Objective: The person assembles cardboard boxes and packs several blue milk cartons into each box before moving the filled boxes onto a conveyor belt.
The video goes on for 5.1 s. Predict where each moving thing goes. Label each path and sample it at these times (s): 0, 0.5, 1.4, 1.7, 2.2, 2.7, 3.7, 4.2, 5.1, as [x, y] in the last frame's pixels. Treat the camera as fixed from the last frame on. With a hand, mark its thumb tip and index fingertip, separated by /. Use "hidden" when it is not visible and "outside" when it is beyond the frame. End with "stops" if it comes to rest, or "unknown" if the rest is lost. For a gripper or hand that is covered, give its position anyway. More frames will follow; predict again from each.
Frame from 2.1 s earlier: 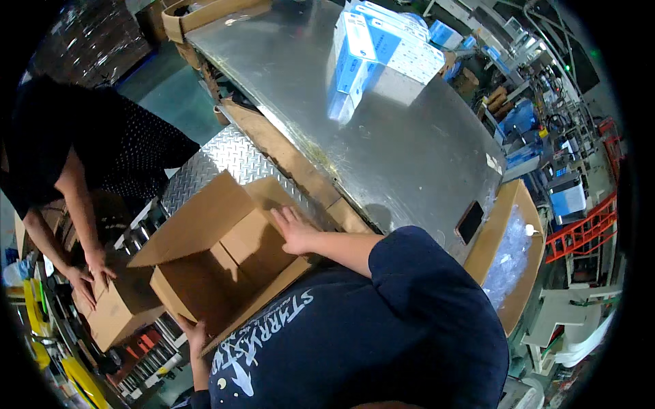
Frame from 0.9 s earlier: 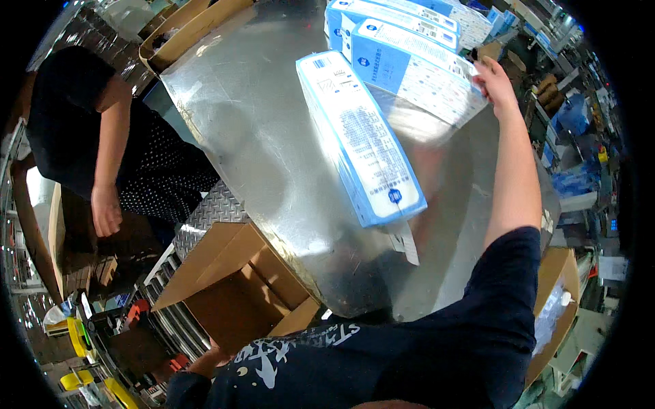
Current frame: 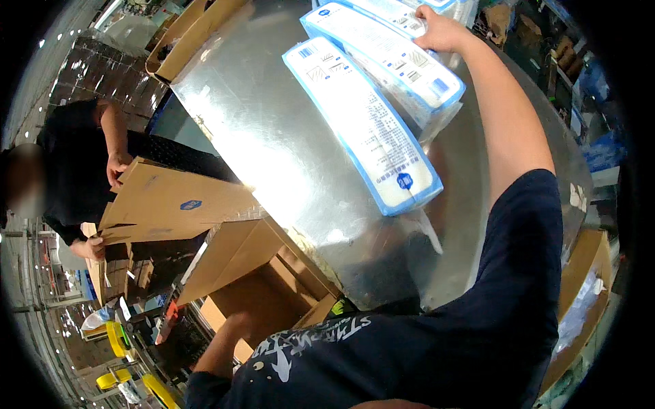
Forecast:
blue and white pack: [360, 125] [319, 153] [101, 243] [255, 287] [269, 276] stops
blue and white pack: [387, 61] [376, 119] [222, 240] [277, 316] [292, 291] [286, 295] stops
blue and white pack: [394, 18] [436, 153] [337, 333] [290, 346] [300, 315] stops
blue and white pack: hidden [473, 48] [473, 48] [473, 48] [473, 48] [473, 48] [473, 48] [463, 20] [465, 47]
small clear plastic piece: hidden hidden hidden hidden hidden [548, 238] [277, 287] [285, 285] hidden
left hand: [271, 323]/[272, 317] [311, 165]/[311, 147] [128, 317]/[131, 295] [242, 309]/[245, 279] [303, 313]/[297, 282] [304, 283]/[294, 277] [289, 294]/[274, 281] [297, 298]/[288, 284] [262, 283]/[259, 276]
right hand: [418, 39]/[417, 7] [437, 128]/[429, 118] [284, 367]/[279, 346] [329, 351]/[320, 325] [555, 267]/[558, 264] [537, 247]/[543, 245] [300, 181]/[288, 170] [399, 67]/[402, 57] [461, 55]/[464, 28]

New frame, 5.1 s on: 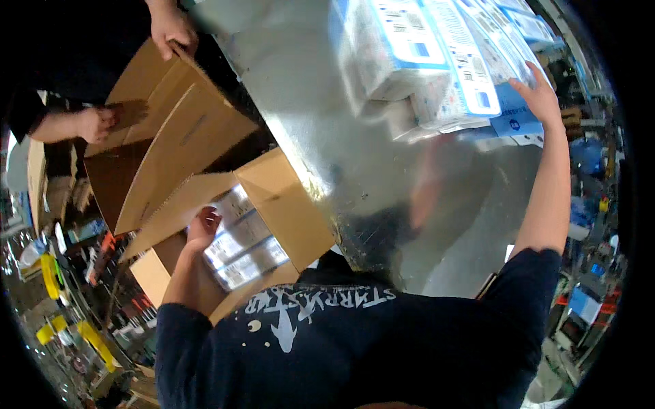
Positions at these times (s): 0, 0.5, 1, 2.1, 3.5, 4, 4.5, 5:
brown cardboard box: [235, 235] [235, 235] [235, 235] [214, 245] [145, 253] [113, 264] [106, 283] [115, 360]
blue and white pack: [394, 46] [343, 32] [337, 128] [202, 234] hidden hidden hidden hidden
blue and white pack: [458, 63] [411, 52] [412, 151] [223, 261] hidden hidden hidden hidden
blue and white pack: [507, 72] [469, 98] [466, 200] [241, 289] hidden hidden hidden hidden
left hand: [219, 219]/[216, 211] [373, 61]/[351, 31] [337, 197]/[336, 127] [199, 294]/[197, 272] [126, 252]/[116, 243] [109, 271]/[109, 269] [120, 292]/[115, 284] [160, 371]/[151, 365]
right hand: [512, 80]/[524, 63] [458, 84]/[467, 43] [479, 205]/[463, 178] [304, 253]/[308, 221] [170, 227]/[178, 205] [112, 240]/[111, 220] [222, 256]/[226, 249] [283, 210]/[283, 205]

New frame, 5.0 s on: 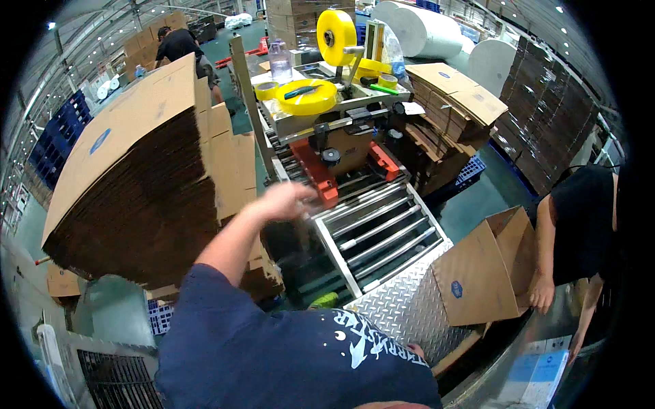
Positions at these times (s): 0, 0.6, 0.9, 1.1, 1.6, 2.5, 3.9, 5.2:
brown cardboard box: [123, 133] [130, 133] [112, 126] [182, 62] [436, 282] [468, 300] [428, 280] [412, 324]
left hand: [317, 210]/[323, 197] [175, 139]/[178, 120] [140, 110]/[137, 108] [488, 246]/[457, 242] [452, 159]/[444, 165] [430, 220]/[461, 206] [375, 211]/[379, 212] [388, 297]/[408, 281]
right hand: [409, 349]/[409, 348] [396, 360]/[398, 359] [408, 352]/[409, 349] [447, 317]/[448, 310] [433, 385]/[452, 358] [518, 348]/[517, 349] [470, 365]/[459, 358] outside

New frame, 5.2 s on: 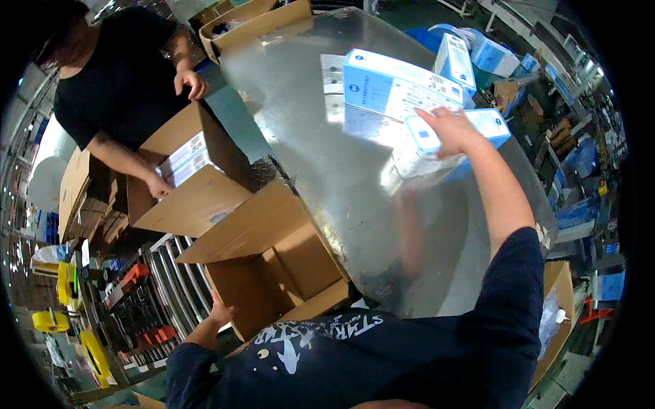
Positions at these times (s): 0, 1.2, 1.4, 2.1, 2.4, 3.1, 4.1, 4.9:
brown cardboard box: [271, 266] [263, 279] stops
blue and white pack: [450, 138] [337, 169] [355, 162] [249, 163] [142, 235] [275, 241] [264, 258] [264, 258]
blue and white pack: [399, 87] [378, 159] [399, 186] [398, 182] [198, 275] [283, 279] stops
blue and white pack: [454, 63] [393, 105] [438, 161] [505, 201] [260, 316] [283, 304] [290, 305] [290, 307]
small clear plastic piece: hidden hidden [513, 262] [513, 262] [513, 262] hidden [461, 241] [327, 281]
left hand: [235, 308]/[219, 287] [332, 205]/[312, 178] [352, 192]/[339, 173] [270, 274]/[271, 234] [126, 278]/[138, 243] [272, 263]/[258, 231] [293, 315]/[299, 282] [313, 318]/[322, 293]
right hand: [444, 159]/[419, 111] [418, 160]/[416, 118] [448, 170]/[441, 165] [409, 282]/[409, 256] [289, 366]/[272, 334] [488, 251]/[492, 244] [467, 234]/[466, 238] [354, 265]/[351, 256]

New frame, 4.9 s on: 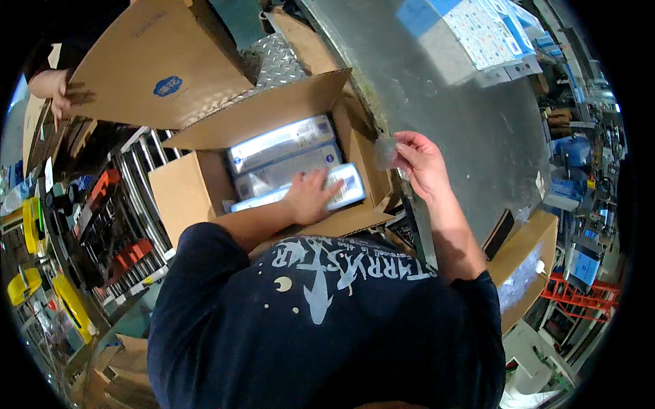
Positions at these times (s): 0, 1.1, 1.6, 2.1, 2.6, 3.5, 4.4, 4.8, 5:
brown cardboard box: [276, 164] [276, 164] [276, 164] [276, 164] [276, 164] [276, 164] [248, 200] [252, 190] [251, 200]
blue and white pack: [479, 31] [479, 31] [479, 31] [479, 31] [479, 31] [329, 4] [235, 165] stops
blue and white pack: [512, 29] [478, 5] [471, 10] [486, 42] [463, 57] [459, 60] [265, 186] stops
blue and white pack: hidden [505, 26] [498, 19] [498, 26] [491, 49] [502, 119] [291, 208] stops
small clear plastic piece: [386, 153] [279, 140] [274, 153] [270, 144] hidden hidden hidden hidden hidden
left hand: [325, 209]/[339, 179] [281, 163]/[279, 163] [280, 159]/[280, 167] [277, 150]/[275, 154] [336, 98]/[324, 97] outside [186, 243]/[182, 234] [236, 285]/[224, 250] [253, 310]/[247, 265]
right hand: [399, 147]/[395, 137] [462, 23]/[471, 9] [477, 35]/[487, 37] [501, 42]/[506, 30] [482, 51]/[494, 31] [490, 184]/[461, 150] [340, 171]/[341, 158] [322, 110]/[338, 94] [336, 131]/[325, 123]

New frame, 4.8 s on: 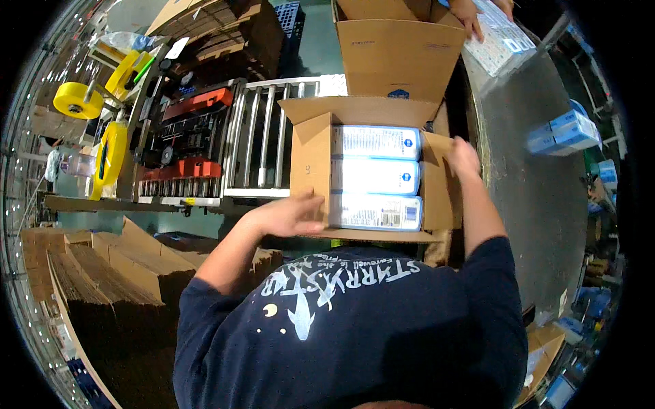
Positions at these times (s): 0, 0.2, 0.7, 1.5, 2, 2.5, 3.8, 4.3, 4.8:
brown cardboard box: [370, 172] [372, 176] [360, 176] [262, 119] [241, 110] [212, 111] hidden hidden hidden
brown cardboard box: hidden hidden hidden hidden hidden hidden hidden [271, 130] [351, 137]
left hand: [319, 231]/[323, 200] [316, 264]/[332, 225] [327, 184]/[311, 154] [222, 102]/[211, 94] [202, 94]/[197, 91] [199, 125]/[190, 116] unknown
right hand: [443, 149]/[457, 146] [455, 164]/[447, 156] [408, 133]/[414, 132] [281, 93]/[286, 94] [243, 81]/[253, 69] [287, 151]/[288, 145] [405, 178]/[400, 173] [442, 197]/[422, 158] [458, 165]/[451, 163]

